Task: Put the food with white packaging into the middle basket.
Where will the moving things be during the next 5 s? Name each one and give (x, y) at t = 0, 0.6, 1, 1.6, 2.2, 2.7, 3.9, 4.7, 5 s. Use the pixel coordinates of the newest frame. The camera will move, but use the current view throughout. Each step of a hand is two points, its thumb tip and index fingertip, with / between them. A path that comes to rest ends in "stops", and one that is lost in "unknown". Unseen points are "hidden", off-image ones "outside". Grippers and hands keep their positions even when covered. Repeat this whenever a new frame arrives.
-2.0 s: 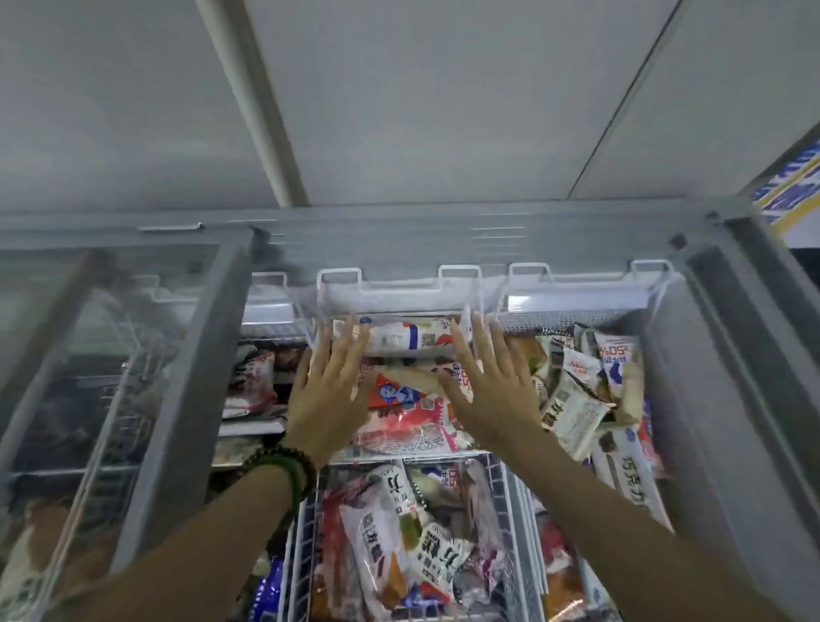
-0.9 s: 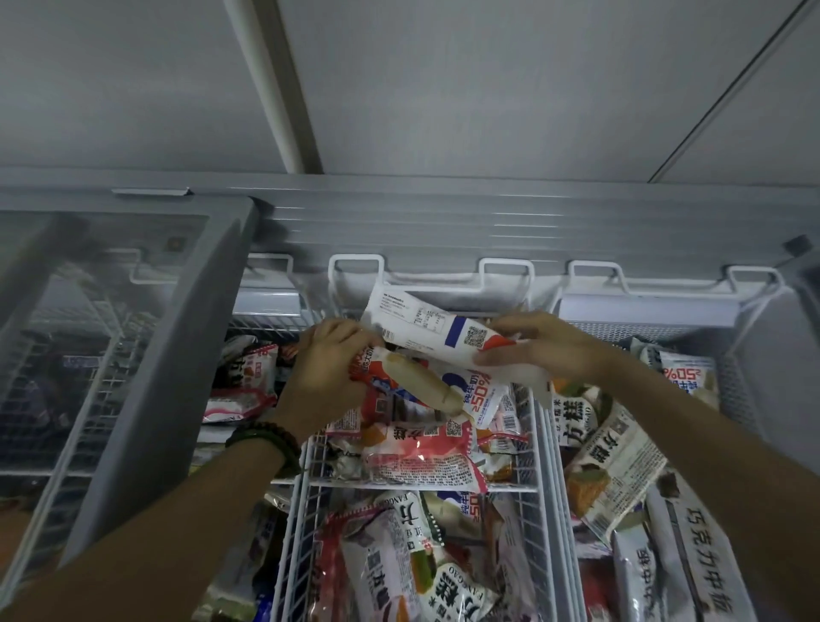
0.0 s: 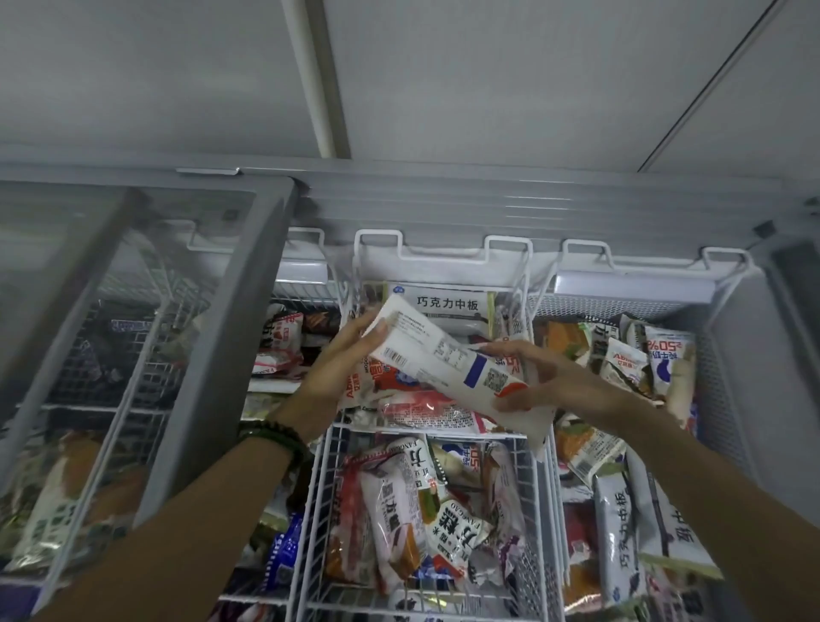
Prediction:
long white packet with blue stripe: (455, 369) (443, 498) (430, 496) stops
white milk popsicle packet: (404, 375) (469, 481) (467, 472) stops
bunch of bright pink packets: (423, 409) (423, 409) (423, 409) (441, 402) (401, 351) (407, 343) (389, 348) (403, 363) (384, 347)
white chocolate ice cream bar packets: (442, 308) (442, 308) (442, 308) (442, 308) (442, 308) (442, 308) (466, 349) (478, 336) (478, 336)
left hand: (394, 327)/(395, 318) (384, 478)/(392, 442) (387, 437)/(387, 422) (438, 424)/(441, 382) (417, 374)/(412, 347) (410, 316)/(411, 335) (395, 332)/(410, 338) (423, 342)/(426, 353) (385, 324)/(403, 329)
right hand: (497, 407)/(480, 348) (467, 540)/(477, 474) (477, 471)/(476, 458) (496, 372)/(484, 358) (467, 362)/(487, 357) (491, 328)/(505, 326) (499, 323)/(486, 302) (435, 372)/(433, 369) (435, 327)/(430, 330)

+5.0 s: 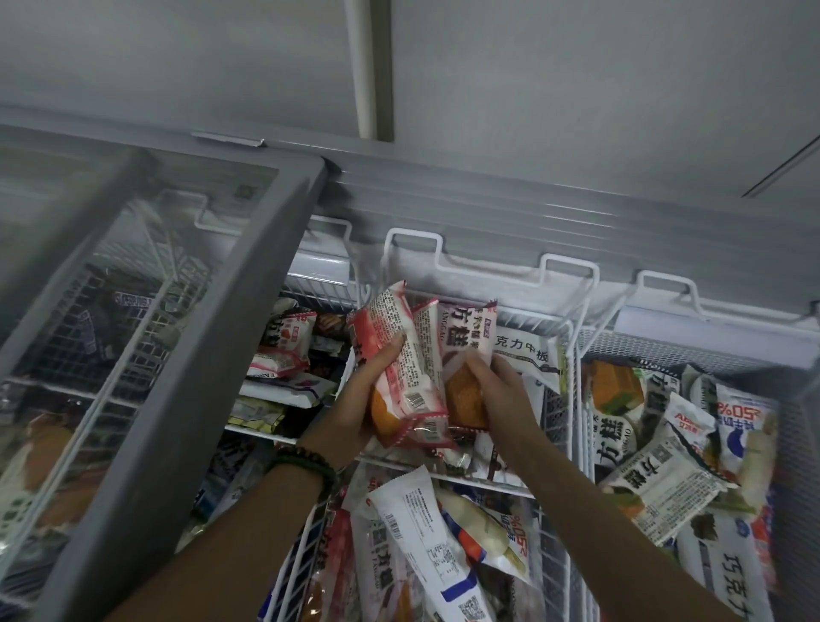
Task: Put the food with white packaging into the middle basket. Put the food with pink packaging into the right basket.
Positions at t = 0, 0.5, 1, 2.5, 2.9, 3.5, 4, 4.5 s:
bunch of bright pink packets: (404, 369) (401, 361) (409, 373) outside outside outside stops
white chocolate ice cream bar packets: (523, 357) (523, 357) (523, 357) (523, 357) (523, 357) (523, 357) (523, 357) (502, 363)
left hand: (409, 343)/(429, 349) (418, 342)/(427, 346) (397, 335)/(423, 341) outside outside (639, 525)/(644, 570) (464, 391)/(462, 391) (483, 340)/(479, 354)
right hand: (466, 352)/(459, 353) (418, 351)/(405, 353) (472, 351)/(457, 350) outside outside (694, 529)/(701, 599) (492, 423)/(542, 398) (493, 399)/(506, 389)

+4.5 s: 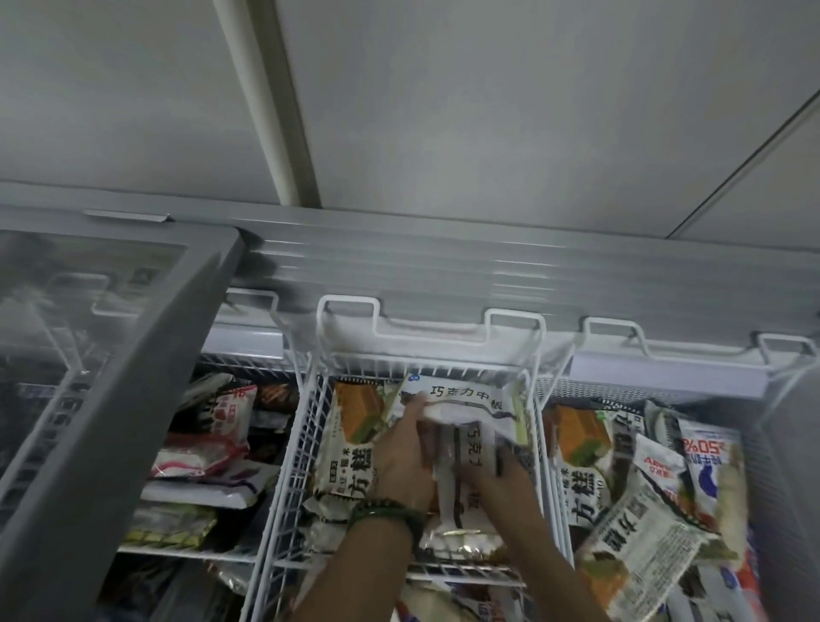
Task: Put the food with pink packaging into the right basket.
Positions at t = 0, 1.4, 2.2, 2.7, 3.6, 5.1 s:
white chocolate ice cream bar packets: (461, 423) outside outside outside outside outside
left hand: (438, 400)/(436, 416) outside outside outside outside outside
right hand: (456, 465)/(469, 449) outside outside outside outside outside

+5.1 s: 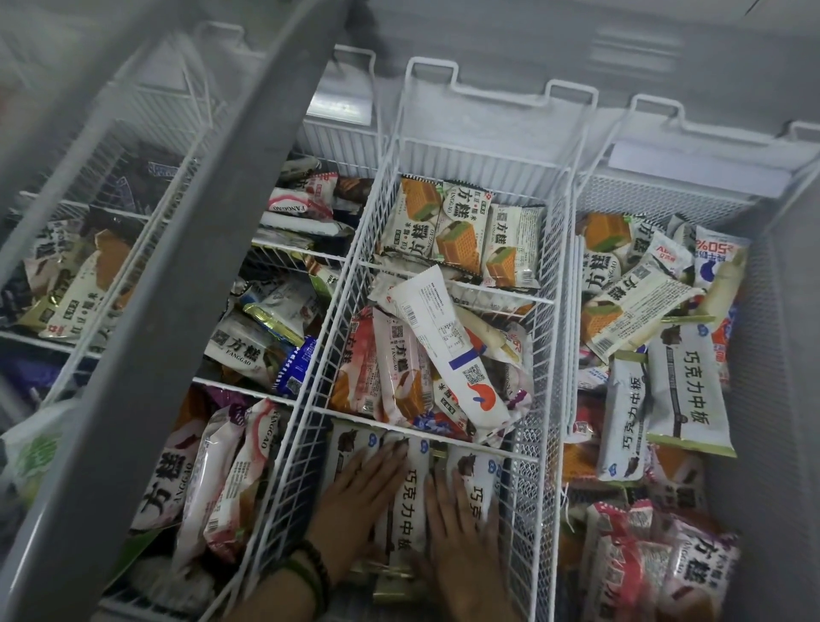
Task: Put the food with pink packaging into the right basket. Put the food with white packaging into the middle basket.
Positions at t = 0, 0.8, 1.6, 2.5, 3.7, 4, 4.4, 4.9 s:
long white packet with blue stripe: (452, 346) (452, 346) (446, 332) (463, 335) (452, 359) (473, 354) (502, 360) (439, 360)
bunch of pale pink cake packets: (387, 368) (387, 368) (387, 368) (391, 350) (397, 349) (414, 339) (424, 281) (461, 159)
left hand: (386, 526)/(407, 452) (392, 546)/(409, 459) (464, 335)/(449, 330) (426, 369)/(373, 317) (436, 375)/(380, 311) (443, 387)/(407, 300) (450, 311)/(387, 235) (457, 214)/(449, 134)
right hand: (399, 564)/(446, 465) (415, 530)/(429, 472) (436, 368)/(471, 301) (457, 352)/(488, 315) (438, 380)/(459, 328) (451, 384)/(466, 325) (470, 386)/(489, 336) (432, 388)/(431, 346)

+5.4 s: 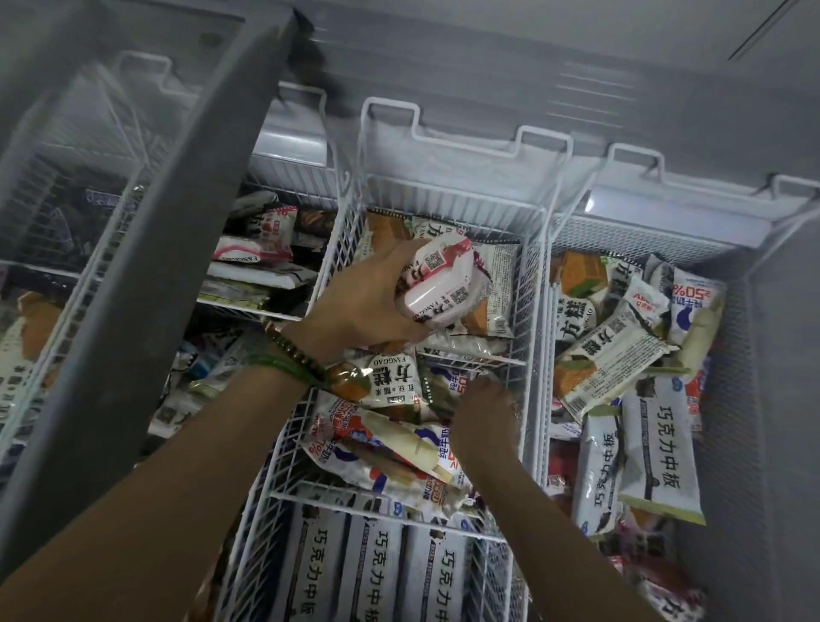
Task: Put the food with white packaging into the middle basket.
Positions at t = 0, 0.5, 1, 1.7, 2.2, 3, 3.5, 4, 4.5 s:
bunch of pale pink cake packets: (442, 280) (427, 289) (477, 354) (637, 595) (635, 579) (610, 524) stops
pale pink cake packet: (500, 408) (471, 380) (573, 395) outside (703, 576) (703, 553) (703, 540) stops
white chocolate ice cream bar packets: (641, 451) (641, 451) (641, 451) (641, 451) (641, 451) (671, 467) (602, 482) (418, 571) (379, 597)
left hand: (431, 334)/(433, 241) (439, 344)/(419, 254) (518, 370)/(482, 314) (700, 577)/(625, 551) (655, 544)/(591, 495) (656, 422)/(637, 424) (640, 462)/(594, 423) (432, 560)/(411, 536) (344, 587)/(353, 568)
right hand: (473, 410)/(492, 381) (448, 392)/(468, 377) (603, 379)/(555, 392) (716, 619)/(700, 577) (694, 593)/(721, 546) (692, 480)/(674, 442) (630, 518)/(632, 459) outside/(432, 566) outside/(402, 593)

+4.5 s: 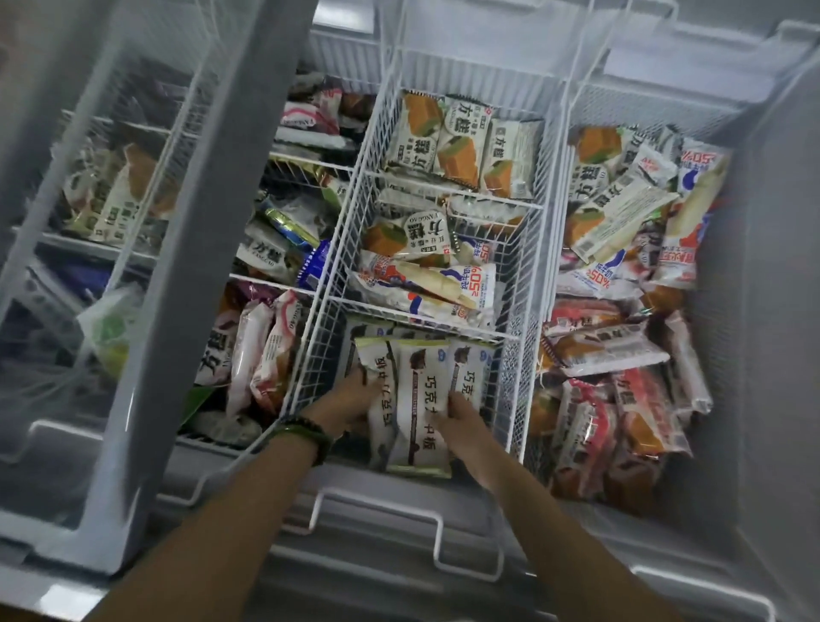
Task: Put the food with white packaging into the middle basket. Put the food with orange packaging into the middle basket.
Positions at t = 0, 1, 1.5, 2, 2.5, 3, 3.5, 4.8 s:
orange and white cake packet: (410, 236) (410, 236) (422, 238) (421, 244) (432, 236) (448, 90) (425, 138) (423, 107)
orange and white cake packet: hidden hidden (458, 260) (457, 253) (468, 221) (527, 103) (469, 125) (465, 112)
left hand: (388, 372)/(393, 370) (418, 304)/(410, 316) (408, 245)/(411, 202) (414, 261)/(419, 219) (429, 251)/(439, 224) (459, 83)/(448, 80) (420, 121)/(413, 127) (442, 124)/(433, 83)
right hand: (427, 411)/(433, 393) (465, 286)/(457, 288) (467, 265)/(463, 282) (456, 271)/(456, 261) (488, 231)/(486, 217) (553, 93)/(544, 84) (482, 123)/(482, 110) (452, 124)/(482, 100)

